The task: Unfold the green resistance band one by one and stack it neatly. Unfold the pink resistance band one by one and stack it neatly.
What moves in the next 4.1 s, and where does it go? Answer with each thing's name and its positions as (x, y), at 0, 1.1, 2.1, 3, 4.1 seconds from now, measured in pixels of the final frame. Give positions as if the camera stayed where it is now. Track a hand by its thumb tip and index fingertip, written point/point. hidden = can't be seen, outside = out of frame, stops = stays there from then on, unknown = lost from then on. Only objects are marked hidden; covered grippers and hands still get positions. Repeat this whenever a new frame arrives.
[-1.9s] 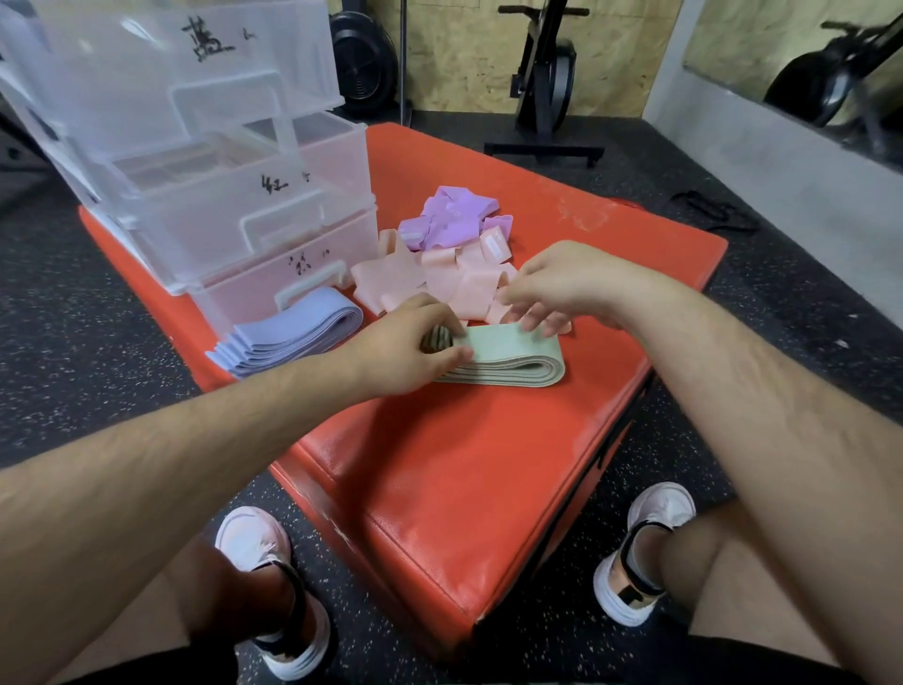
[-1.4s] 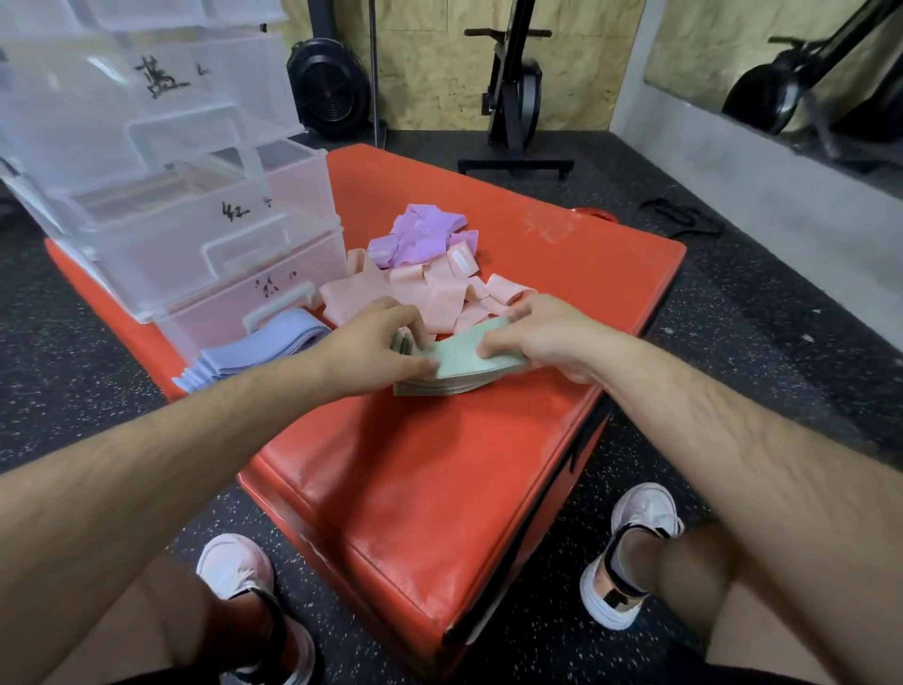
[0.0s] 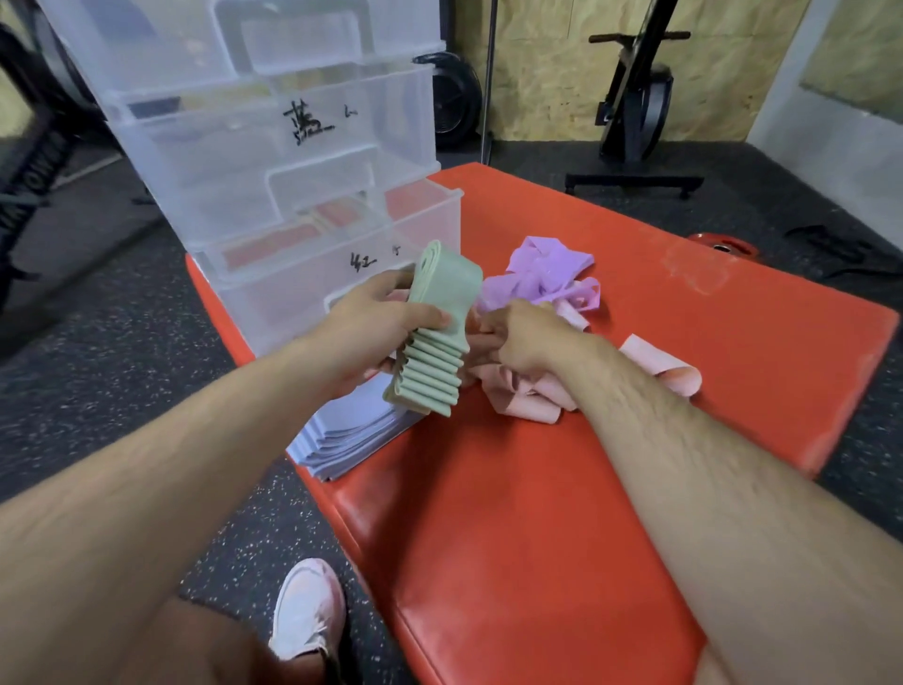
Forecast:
stack of green resistance bands: (435, 332) (503, 322) (482, 310) (496, 363) (496, 363)
pink resistance band: hidden hidden (666, 389) (610, 401) (653, 398)
left hand: (444, 318)/(439, 281) (507, 306)/(507, 299) (463, 348)/(472, 355) (576, 389)/(587, 354) (613, 368)/(619, 357)
right hand: (483, 365)/(486, 349) (502, 315)/(484, 315) (485, 322)/(490, 314) (624, 415)/(613, 402) (675, 388)/(688, 392)

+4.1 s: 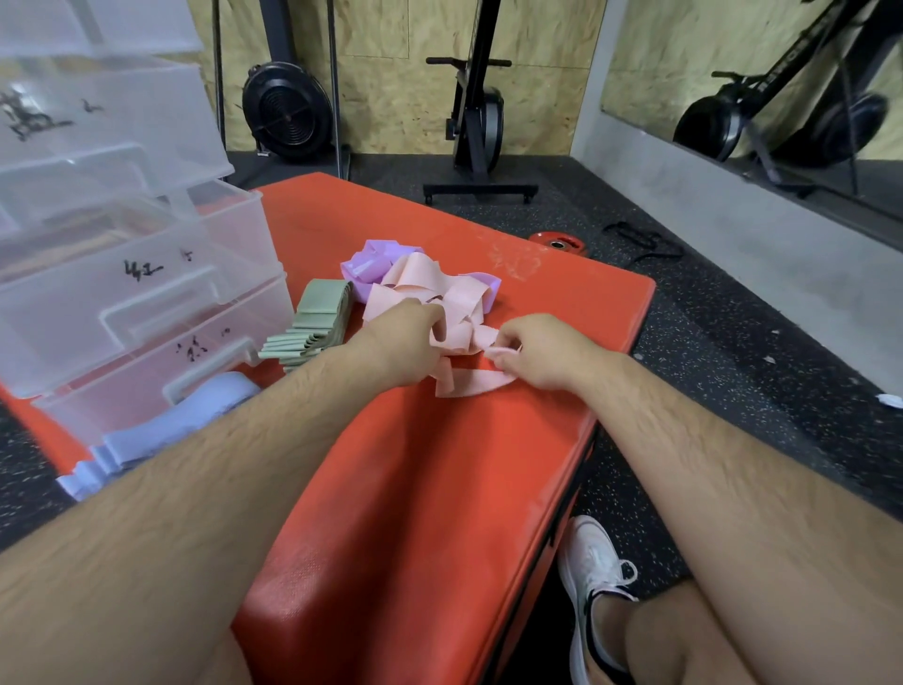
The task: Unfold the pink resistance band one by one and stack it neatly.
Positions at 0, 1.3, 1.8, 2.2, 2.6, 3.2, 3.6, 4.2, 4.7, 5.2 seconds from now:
pink resistance band: (473, 370) (417, 345) (391, 371) (348, 384) (322, 364) (408, 406) (418, 418) (412, 436) (412, 422) (412, 422)
pink resistance band: hidden hidden hidden hidden hidden (419, 327) (419, 327) (419, 327) (419, 327) (425, 292)
left hand: (435, 349)/(440, 338) (418, 243)/(417, 255) (381, 241)/(375, 273) (329, 267)/(328, 276) (278, 270)/(278, 277) (290, 366)/(290, 373) (301, 399)/(303, 391) (300, 424)/(313, 426) (384, 368)/(390, 361) (433, 325)/(416, 275)
right hand: (491, 359)/(503, 361) (434, 272)/(434, 265) (376, 285)/(378, 280) (344, 303)/(352, 318) (355, 372)/(383, 364) (528, 388)/(517, 377) (555, 382)/(540, 359) (535, 390)/(527, 400) (464, 360)/(449, 364) (451, 277)/(441, 247)

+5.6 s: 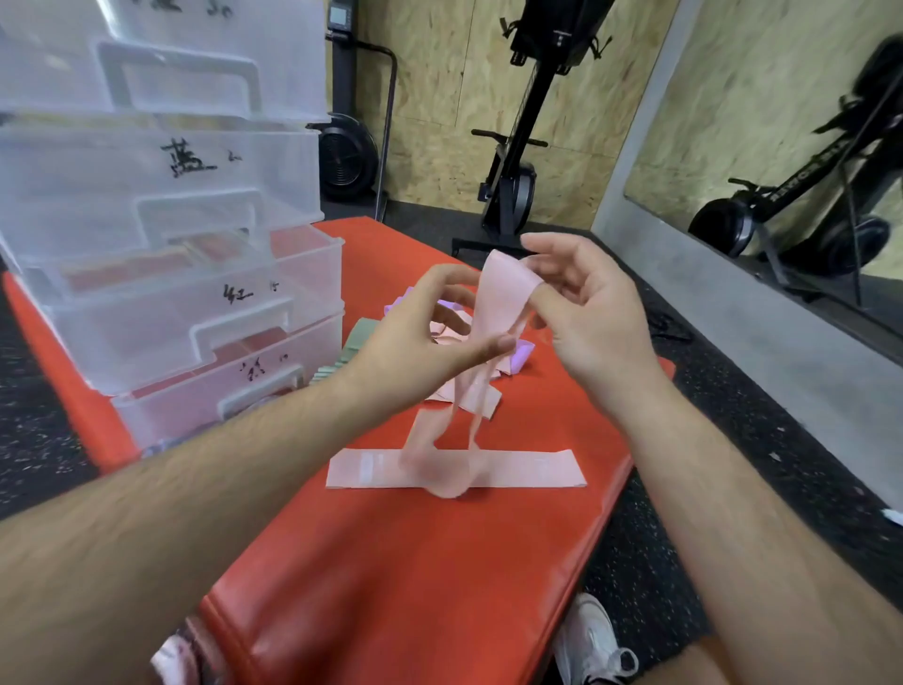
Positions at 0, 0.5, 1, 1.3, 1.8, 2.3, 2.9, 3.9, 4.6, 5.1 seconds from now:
pink resistance band: (476, 367) (451, 383) (454, 418) (438, 420) (423, 421) (436, 431) (470, 391) (465, 468) (464, 477) (458, 477)
left hand: (512, 336)/(487, 281) (460, 297)/(455, 292) (455, 283)/(446, 272) (450, 289)/(457, 284) (443, 299)/(451, 288) (452, 306)/(452, 307) (356, 313)/(356, 323) (340, 427)/(338, 428) (327, 453)/(342, 450) (373, 428)/(372, 427)
right hand: (533, 289)/(523, 248) (494, 328)/(490, 315) (506, 305)/(498, 297) (479, 305)/(483, 301) (469, 305)/(471, 291) (449, 348)/(455, 340) (540, 426)/(544, 411) (579, 466)/(573, 446) (570, 470)/(560, 461) (521, 427)/(514, 428)

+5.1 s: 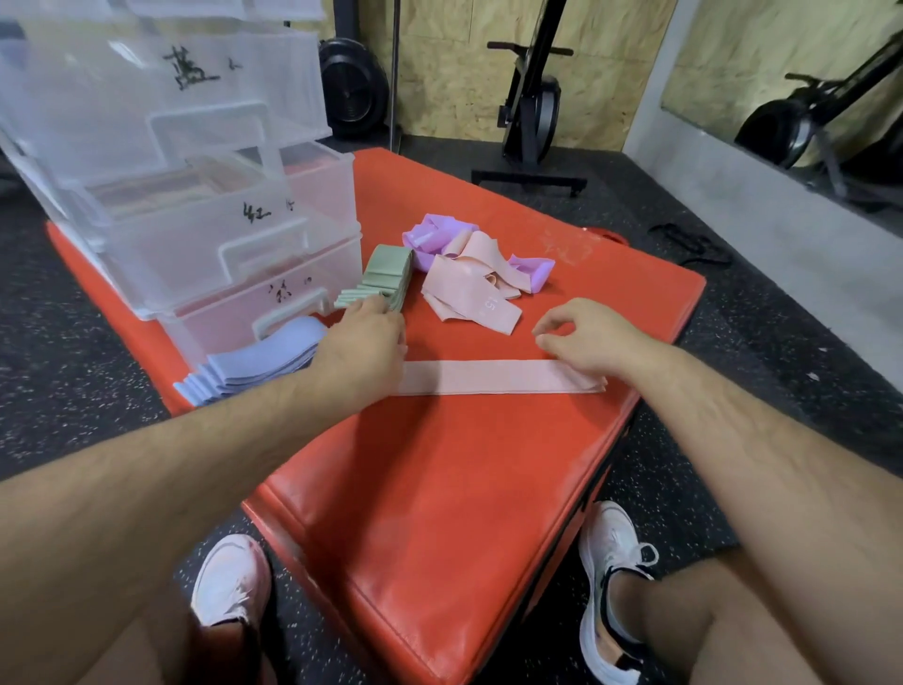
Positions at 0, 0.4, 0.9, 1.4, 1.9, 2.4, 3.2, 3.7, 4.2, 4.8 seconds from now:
pink resistance band: (470, 295) (467, 292) (465, 291) (451, 297) (421, 325) (411, 306) (484, 359) (480, 377) stops
left hand: (396, 343)/(395, 343) (463, 322)/(456, 322) (477, 307)/(465, 355) (447, 302)/(430, 313) (405, 298)/(401, 301) (365, 267)/(357, 276) (373, 343)/(360, 347) (370, 371)/(366, 349) (406, 351)/(407, 346) (450, 329)/(460, 302)
right hand: (540, 338)/(533, 340) (508, 322)/(494, 317) (497, 322)/(481, 316) (447, 334)/(430, 332) (413, 312)/(399, 303) (439, 329)/(447, 325) (607, 360)/(604, 341) (595, 375)/(589, 367) (543, 334)/(535, 335) (485, 311)/(472, 307)

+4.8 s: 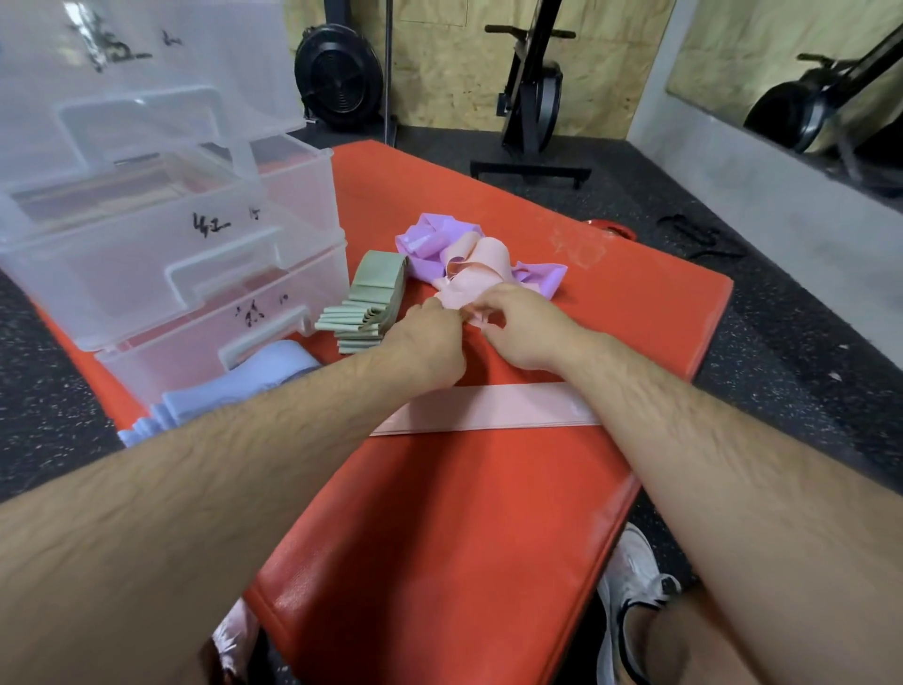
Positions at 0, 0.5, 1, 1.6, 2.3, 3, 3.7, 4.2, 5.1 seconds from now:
pink resistance band: (470, 285) (477, 244) (479, 214) (486, 298) (478, 258) (475, 290) (443, 317) (424, 321) (403, 294)
left hand: (450, 350)/(462, 316) (441, 254)/(474, 199) (479, 273)/(471, 171) (478, 213)/(473, 219) (454, 154)/(452, 133) (495, 208)/(479, 181) (463, 205)/(475, 199) (416, 230)/(431, 230) (297, 199)/(332, 171)
right hand: (490, 328)/(475, 322) (530, 228)/(515, 205) (541, 190)/(523, 161) (518, 266)/(524, 190) (490, 199)/(485, 200) (543, 194)/(538, 185) (474, 237)/(481, 241) (454, 306)/(416, 266) (517, 327)/(480, 337)

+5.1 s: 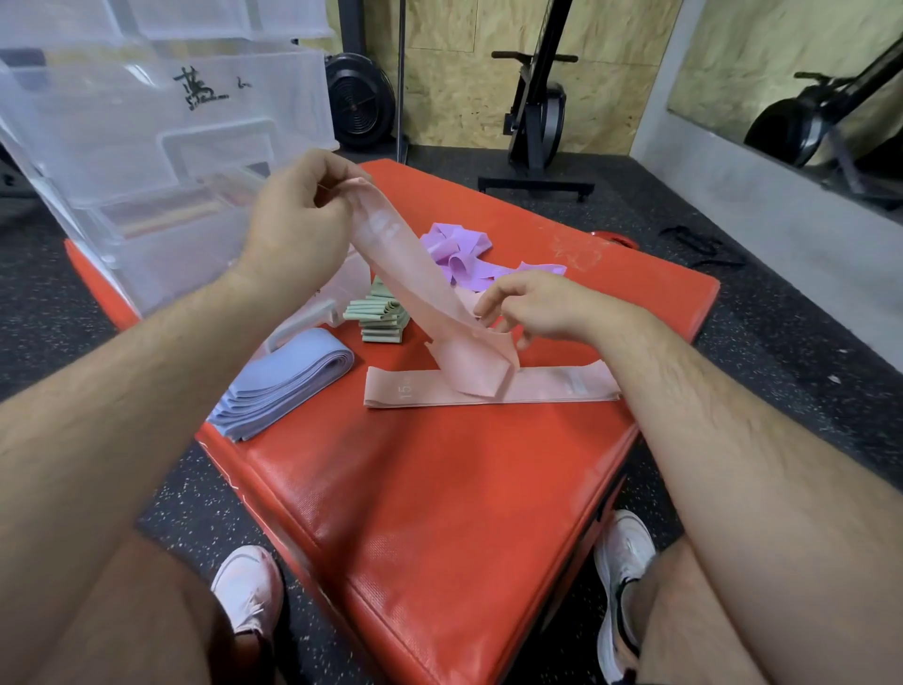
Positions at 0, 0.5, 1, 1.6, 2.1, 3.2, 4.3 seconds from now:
pink resistance band: (420, 282) (409, 316) (458, 350) (421, 339) (400, 292) (448, 298) (449, 323)
pink resistance band: (468, 301) (468, 301) (468, 316) (467, 331) (487, 275) (488, 299) (548, 263)
left hand: (338, 205)/(366, 183) (371, 234)/(399, 238) (465, 332)/(444, 318) (421, 278)/(428, 281) (387, 251)/(379, 255) (452, 219)/(446, 228) (432, 227)/(419, 241)
right hand: (518, 315)/(485, 324) (498, 335)/(476, 324) (481, 301)/(467, 290) (456, 351)/(445, 340) (506, 247)/(517, 273) (470, 315)/(467, 291) (565, 231)/(562, 224)

